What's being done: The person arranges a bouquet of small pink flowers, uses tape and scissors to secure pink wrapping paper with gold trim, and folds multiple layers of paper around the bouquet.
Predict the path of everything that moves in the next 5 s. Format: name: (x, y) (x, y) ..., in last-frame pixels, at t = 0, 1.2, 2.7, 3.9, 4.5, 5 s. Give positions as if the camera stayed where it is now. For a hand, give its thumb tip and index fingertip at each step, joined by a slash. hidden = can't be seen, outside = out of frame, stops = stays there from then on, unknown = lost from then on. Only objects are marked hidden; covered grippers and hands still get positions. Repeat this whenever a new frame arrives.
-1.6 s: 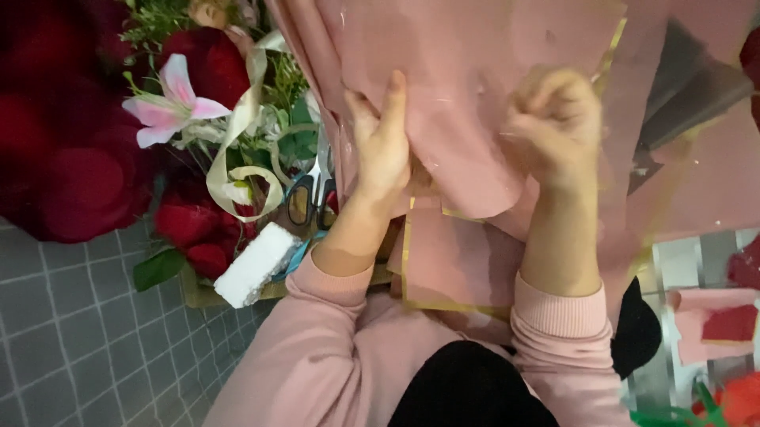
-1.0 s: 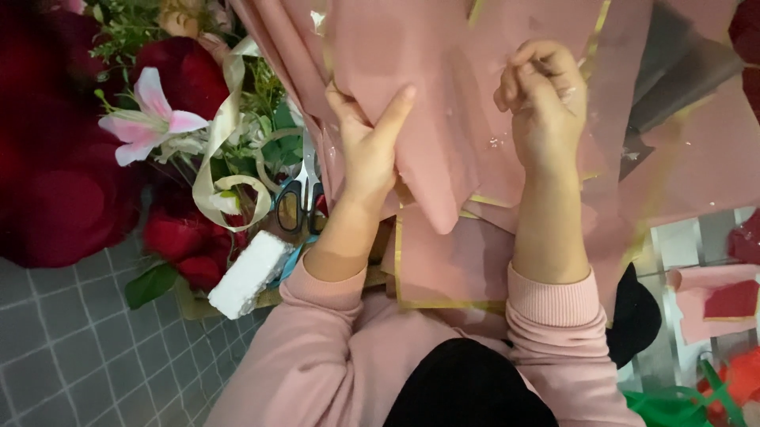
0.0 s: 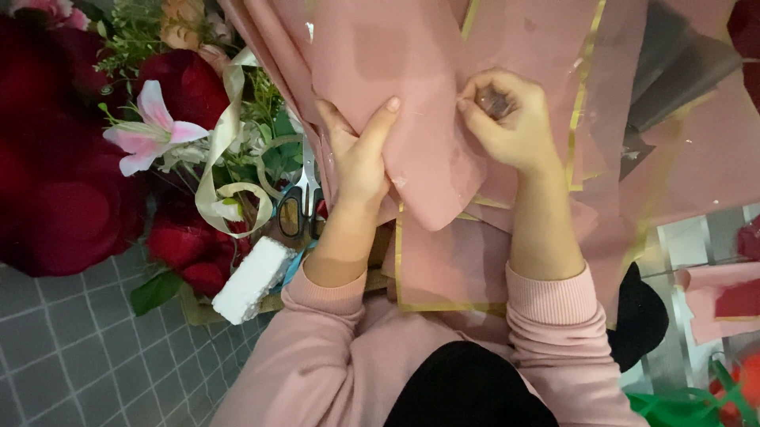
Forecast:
pink wrapping paper sheet with gold trim: (394, 77) (426, 62) (395, 53) (391, 69) (388, 67) (390, 74)
crumpled clear tape: (493, 104) (525, 89) (512, 113) hidden hidden hidden
left hand: (392, 103)/(347, 82) (396, 100)/(346, 70) (420, 106)/(368, 66) (403, 93)/(362, 67) (400, 94)/(356, 67) (397, 92)/(356, 70)
right hand: (464, 104)/(465, 106) (509, 93)/(517, 90) (473, 95)/(475, 99) (524, 117)/(504, 124) (495, 87)/(477, 81) (520, 106)/(516, 117)

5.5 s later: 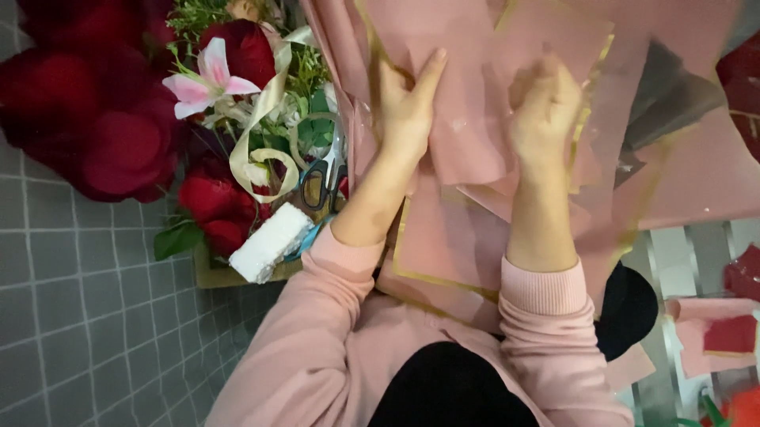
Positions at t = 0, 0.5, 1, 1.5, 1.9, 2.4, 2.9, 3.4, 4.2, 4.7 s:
pink wrapping paper sheet with gold trim: (442, 47) (452, 45) (450, 39) (447, 53) (451, 48) (438, 34) (423, 33) (428, 28) (431, 34) (398, 31)
crumpled clear tape: hidden hidden hidden (508, 100) (567, 84) hidden hidden hidden hidden hidden
left hand: (440, 53)/(411, 38) (445, 72)/(429, 33) (444, 113)/(426, 65) (453, 113)/(434, 71) (432, 93)/(419, 61) (402, 78)/(394, 59) (391, 79)/(382, 58) (448, 114)/(381, 39) (439, 113)/(395, 48) (402, 108)/(351, 50)
right hand: (543, 71)/(531, 104) (454, 105)/(471, 94) (454, 92)/(458, 86) (486, 83)/(486, 94) (587, 63)/(593, 65) (565, 79)/(563, 72) (458, 113)/(467, 99) (469, 105)/(471, 103) (495, 93)/(496, 94) (583, 75)/(583, 71)

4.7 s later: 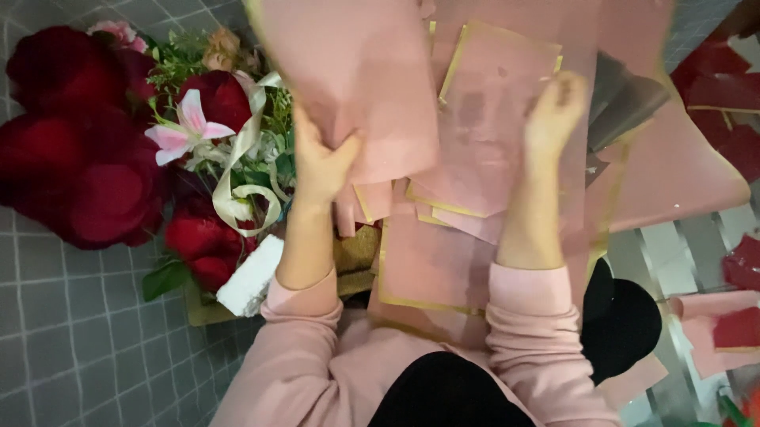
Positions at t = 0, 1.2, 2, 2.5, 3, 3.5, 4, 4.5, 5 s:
pink wrapping paper sheet with gold trim: (356, 65) (383, 65) (391, 68) (403, 69) (404, 72) (412, 71) (420, 78) (429, 56) (462, 53)
crumpled clear tape: hidden hidden (516, 76) (526, 92) (519, 86) (513, 81) (501, 83) (505, 91) (459, 136)
left hand: (369, 134)/(316, 86) (369, 120)/(372, 104) (367, 116)/(380, 120) (378, 119)/(382, 114) (387, 122)/(383, 112) (382, 118)/(387, 120) (389, 123)/(392, 119) (391, 124)/(394, 117) (415, 143)/(407, 128)
right hand: (537, 88)/(536, 84) (537, 91)/(539, 105) (514, 75)/(512, 72) (517, 79)/(518, 93) (541, 86)/(521, 113) (508, 81)/(503, 70) (497, 81)/(502, 60) (486, 84)/(487, 72) (420, 137)/(440, 138)

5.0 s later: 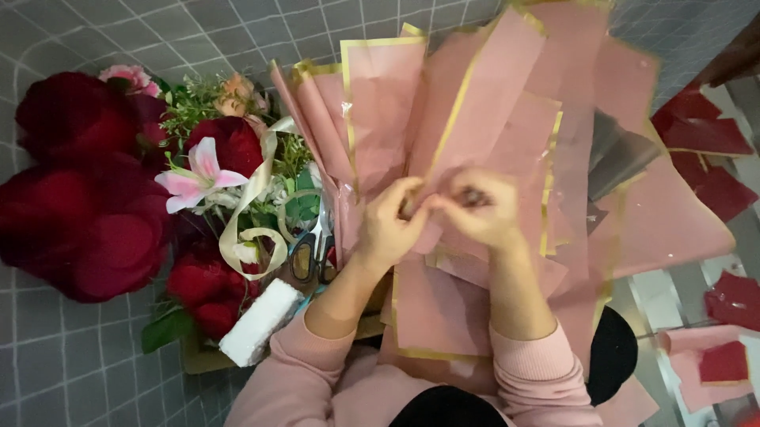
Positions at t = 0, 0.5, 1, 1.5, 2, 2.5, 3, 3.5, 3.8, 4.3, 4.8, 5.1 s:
pink wrapping paper sheet with gold trim: (477, 119) (482, 133) (481, 131) (416, 145) (430, 155) (434, 140) (403, 156) (424, 148) (451, 135) (469, 134) (515, 138) (514, 127)
left hand: (429, 199)/(422, 185) (431, 196)/(429, 180) (435, 198)/(441, 185) (363, 203)/(365, 188) (325, 199)/(316, 181) (329, 209)/(301, 189) (500, 253)/(503, 217) (486, 239)/(491, 211) (416, 182)/(392, 161) (390, 176)/(376, 161) (504, 214)/(506, 204) (552, 201)/(565, 188)
right hand: (435, 195)/(454, 196) (423, 179)/(423, 187) (453, 167)/(448, 177) (533, 146)/(541, 142) (493, 161)/(495, 145) (535, 150)/(539, 142) (506, 159)/(508, 153) (523, 151)/(531, 160) (548, 147)/(552, 139) (553, 144)/(563, 148) (559, 145)/(562, 137) (565, 144)/(563, 131)

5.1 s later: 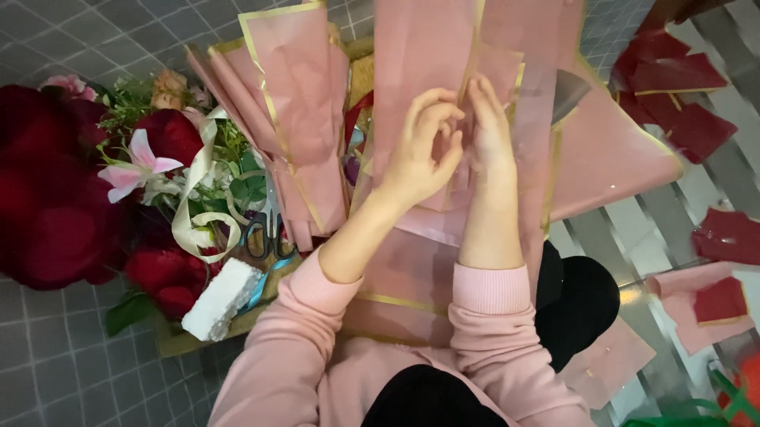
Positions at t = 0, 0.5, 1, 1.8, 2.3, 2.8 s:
pink wrapping paper sheet with gold trim: (425, 77) (424, 86) (407, 75) (411, 104) (402, 119) (396, 120)
left hand: (453, 136)/(458, 120) (420, 119)/(392, 93) (372, 113)/(365, 104) (383, 128)/(373, 119) (398, 137)/(364, 107) (406, 145)/(382, 115)
right hand: (471, 84)/(474, 74) (465, 92)/(469, 98) (455, 76)/(449, 92) (444, 119)/(447, 135) (433, 131)/(439, 145) (432, 132)/(438, 148)

